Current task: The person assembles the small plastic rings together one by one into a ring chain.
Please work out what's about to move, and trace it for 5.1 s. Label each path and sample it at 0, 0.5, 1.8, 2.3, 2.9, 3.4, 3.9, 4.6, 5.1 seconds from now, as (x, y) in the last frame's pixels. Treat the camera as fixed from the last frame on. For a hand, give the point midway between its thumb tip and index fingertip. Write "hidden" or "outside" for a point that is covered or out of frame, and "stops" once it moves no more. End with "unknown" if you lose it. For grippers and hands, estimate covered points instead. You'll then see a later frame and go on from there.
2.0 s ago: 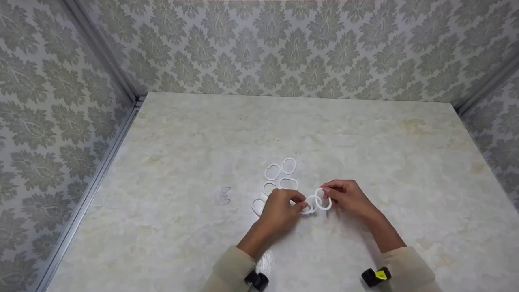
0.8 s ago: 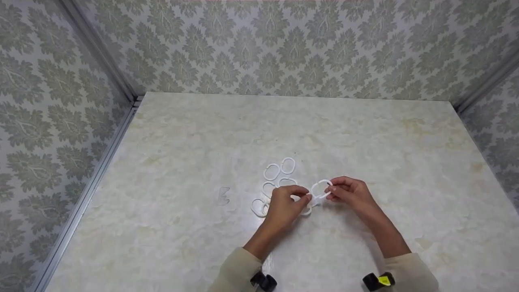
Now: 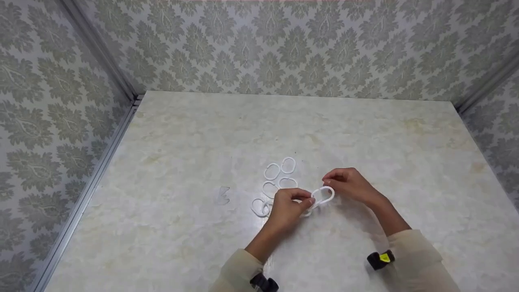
white plastic ring chain: (309, 208) (265, 210) (265, 208) (267, 208) (303, 214) stops
white plastic ring: (323, 195) (326, 201) (320, 212) (323, 212) (318, 197) (316, 189) stops
white plastic ring: (270, 190) (270, 190) (272, 189) (275, 187) (328, 181) (347, 185) (346, 184) (339, 185) (339, 186)
white plastic ring: (288, 165) (288, 165) hidden (293, 160) (351, 164) (364, 167) stops
white plastic ring: (272, 171) (272, 171) (273, 172) (274, 169) (329, 166) (347, 169) stops
left hand: (309, 197) (312, 202) (306, 212) (308, 211) (305, 200) (303, 190) stops
right hand: (319, 180) (289, 169) (272, 181) (276, 184) (329, 180) (347, 179) (342, 186) (334, 185) (338, 181)

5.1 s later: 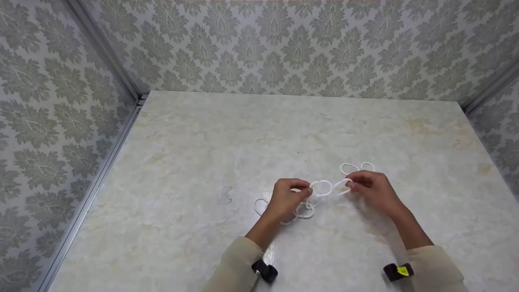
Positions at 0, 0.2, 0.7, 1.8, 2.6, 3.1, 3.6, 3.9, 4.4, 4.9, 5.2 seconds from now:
white plastic ring chain: (304, 211) (305, 211) (305, 211) (315, 209) (319, 205) stops
white plastic ring: (342, 187) (340, 188) (340, 193) (329, 193) (339, 184) stops
left hand: (307, 187) (308, 186) (309, 187) (314, 192) (318, 195) (323, 184) stops
right hand: (341, 182) (343, 185) (338, 183) (326, 181) (338, 177) (339, 179) (340, 181) (340, 181) (356, 175) (374, 175) (370, 186)

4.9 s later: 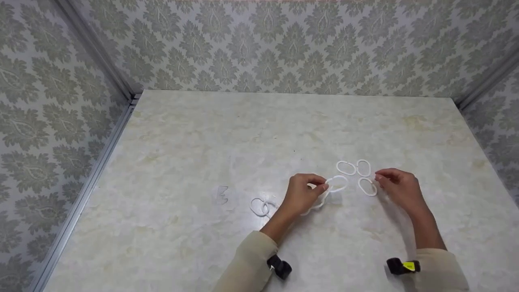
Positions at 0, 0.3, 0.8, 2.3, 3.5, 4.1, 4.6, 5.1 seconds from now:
white plastic ring: (336, 184) (336, 183) (336, 184) (336, 184) (334, 184) (333, 185) (333, 186) (332, 197)
white plastic ring: (367, 187) (367, 187) (368, 186) (361, 175) (342, 185) (338, 185) (338, 181) (352, 178)
right hand: (370, 173) (366, 183) (365, 188) (364, 172) (337, 177) (334, 178) (333, 173) (354, 170)

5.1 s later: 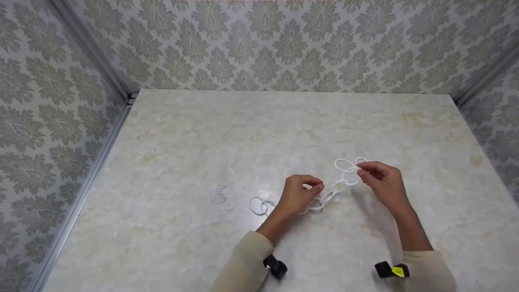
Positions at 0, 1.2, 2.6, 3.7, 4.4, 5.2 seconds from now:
white plastic ring chain: (315, 206) (284, 200) (293, 206) stops
white plastic ring: (331, 195) (318, 197) (322, 199) (319, 200) (317, 196) (318, 194)
white plastic ring: (350, 176) (331, 187) (330, 186) (325, 184) (324, 180) (323, 178)
left hand: (317, 183) (284, 169) (316, 183) (311, 181) (310, 178) (310, 175)
right hand: (352, 167) (331, 181) (334, 184) (357, 161) (355, 163) (352, 153)

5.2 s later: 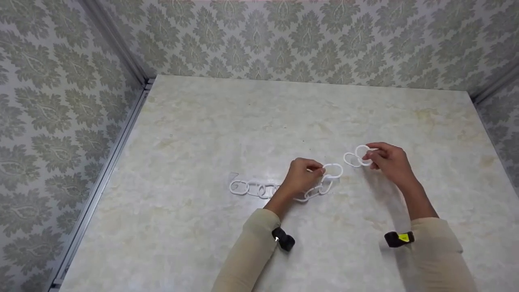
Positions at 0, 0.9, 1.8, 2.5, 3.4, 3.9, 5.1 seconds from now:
white plastic ring chain: (298, 197) (298, 197) (298, 197) (278, 191) stops
white plastic ring: (332, 171) (332, 171) (332, 170) (330, 186) stops
white plastic ring: (364, 155) (342, 160) (349, 167) (344, 171) stops
left hand: (319, 167) (321, 168) (319, 168) (328, 164) (334, 168) stops
right hand: (361, 148) (339, 153) (342, 157) (341, 163) (351, 157) (358, 157) (356, 163)

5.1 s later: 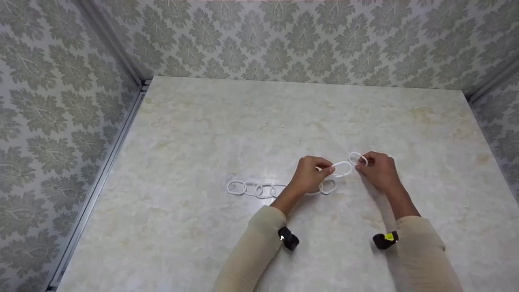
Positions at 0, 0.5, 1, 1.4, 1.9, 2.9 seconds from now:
white plastic ring: (358, 160) (354, 164) (349, 179) (348, 180) (348, 181) (359, 164)
right hand: (353, 162) (354, 161) (346, 168) (344, 170) (342, 172) (357, 156)

